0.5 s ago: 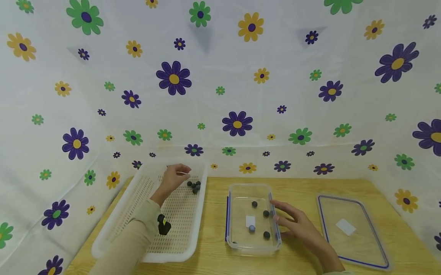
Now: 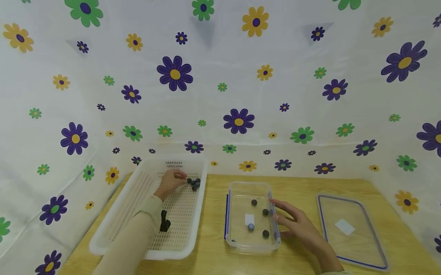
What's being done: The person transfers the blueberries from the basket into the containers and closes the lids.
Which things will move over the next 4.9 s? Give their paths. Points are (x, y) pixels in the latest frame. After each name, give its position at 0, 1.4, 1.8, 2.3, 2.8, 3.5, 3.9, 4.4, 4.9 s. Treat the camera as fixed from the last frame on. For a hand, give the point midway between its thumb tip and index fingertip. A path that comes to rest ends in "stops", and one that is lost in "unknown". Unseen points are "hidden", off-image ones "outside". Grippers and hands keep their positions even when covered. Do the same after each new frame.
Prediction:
dark blueberry: (189, 180) (192, 165) (203, 161) (224, 172) (247, 189) (249, 200) (249, 200) (265, 227) (265, 227)
left hand: (189, 178) (193, 165) (204, 161) (226, 172) (247, 189) (250, 198) (250, 198) (251, 198) (237, 189)

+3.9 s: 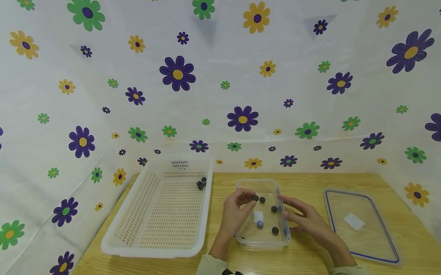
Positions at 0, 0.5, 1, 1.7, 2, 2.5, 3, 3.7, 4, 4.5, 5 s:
dark blueberry: (255, 198) (272, 224) stops
dark blueberry: (199, 183) (199, 183) (199, 183) (199, 183) (199, 183) (199, 183) (200, 184) (197, 182) (198, 178) (200, 168) (213, 161)
left hand: (256, 196) (257, 196) (243, 187) (200, 166) (199, 171) (198, 178) (200, 182) (200, 180) (201, 177) (203, 166) (216, 160)

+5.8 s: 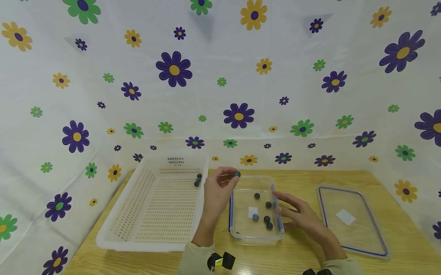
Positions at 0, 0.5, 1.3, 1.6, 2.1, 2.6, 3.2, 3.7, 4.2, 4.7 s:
dark blueberry: (237, 173) (249, 186) (247, 190) stops
dark blueberry: (196, 183) (196, 183) (196, 183) (196, 183) (196, 183) (196, 183) (196, 183) (197, 179) (198, 175) (198, 171)
left hand: (239, 174) (249, 184) (253, 188) (255, 187) (251, 174) (213, 157) (201, 173) (202, 182) (201, 184) (200, 169)

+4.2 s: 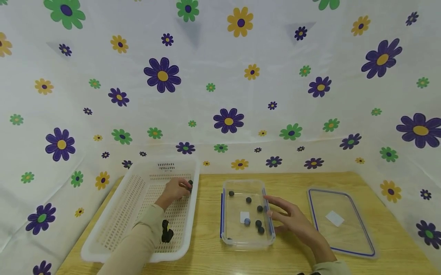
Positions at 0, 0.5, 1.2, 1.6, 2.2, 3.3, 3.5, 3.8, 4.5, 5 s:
dark blueberry: (189, 181) (189, 176) (202, 162) (218, 173) (235, 191) (244, 207) stops
left hand: (193, 189) (191, 174) (203, 163) (221, 173) (238, 190) (242, 197) (243, 197) (247, 196) (209, 164) (193, 166)

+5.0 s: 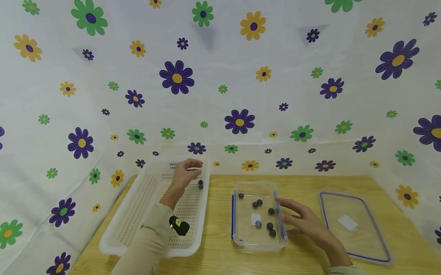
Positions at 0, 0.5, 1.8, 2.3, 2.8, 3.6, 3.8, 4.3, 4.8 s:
dusty blue blueberry: (201, 186) (201, 186) (197, 169) (215, 161) (240, 174) (251, 199) (252, 200) (266, 217) (266, 217)
left hand: (203, 166) (205, 185) (200, 169) (218, 160) (243, 174) (253, 196) (253, 197) (253, 196) (254, 191)

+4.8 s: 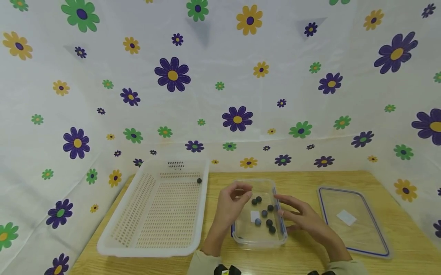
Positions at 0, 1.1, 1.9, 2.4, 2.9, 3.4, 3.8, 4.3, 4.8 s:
dark blueberry: (199, 180) (199, 180) (199, 180) (199, 180) (199, 181) (195, 173) (197, 162) (209, 160) (231, 171)
left hand: (252, 189) (201, 158) (199, 171) (202, 178) (202, 180) (197, 171) (200, 161) (210, 161) (231, 170)

